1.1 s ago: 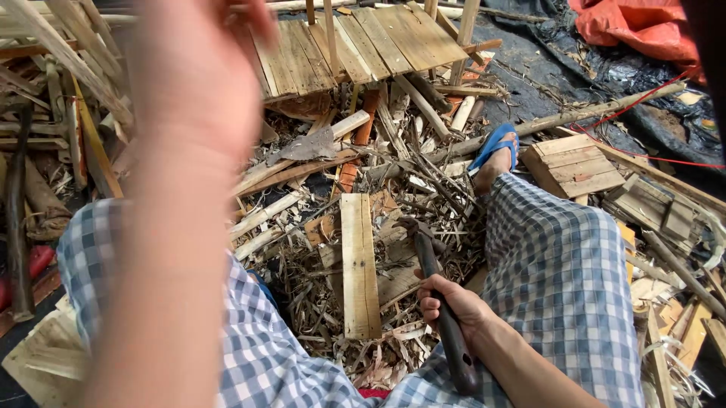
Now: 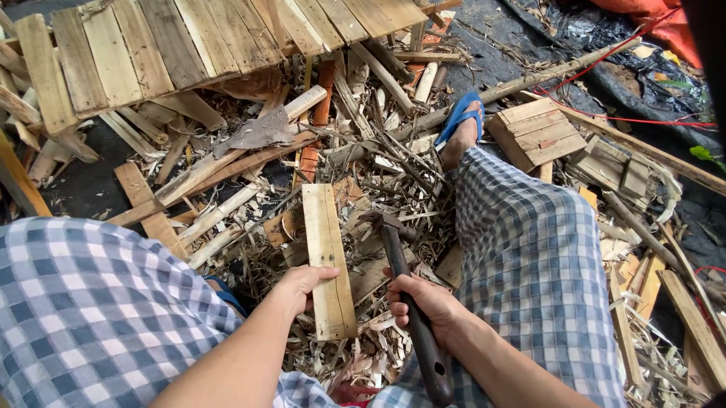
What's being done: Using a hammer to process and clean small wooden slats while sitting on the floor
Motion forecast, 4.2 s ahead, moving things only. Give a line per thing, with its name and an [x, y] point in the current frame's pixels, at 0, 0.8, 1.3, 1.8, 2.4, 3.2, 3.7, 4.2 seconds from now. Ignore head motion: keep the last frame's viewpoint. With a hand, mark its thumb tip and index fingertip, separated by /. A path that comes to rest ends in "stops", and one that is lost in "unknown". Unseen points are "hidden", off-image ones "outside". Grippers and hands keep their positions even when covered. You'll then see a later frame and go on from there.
hammer with black handle: [408, 300] [397, 247] [377, 242] [375, 241] [371, 243] [372, 241] [367, 238] [365, 237]
pale cracked wooden slat: [328, 262] [314, 275] [315, 267] [306, 265] [305, 262] [302, 264] [293, 264] [291, 266]
left hand: [334, 275]/[333, 275] [341, 287]/[306, 276] [328, 301]/[293, 267] [309, 304]/[299, 236] [312, 293]/[296, 233] [304, 294]/[287, 245] [301, 283]/[291, 227] [298, 287]/[295, 230]
right hand: [394, 286]/[388, 276] [377, 238]/[377, 237] [354, 223]/[348, 227] [352, 231]/[352, 234] [348, 233]/[360, 231] [353, 236]/[356, 232] [348, 230]/[351, 231] [346, 229]/[350, 231]

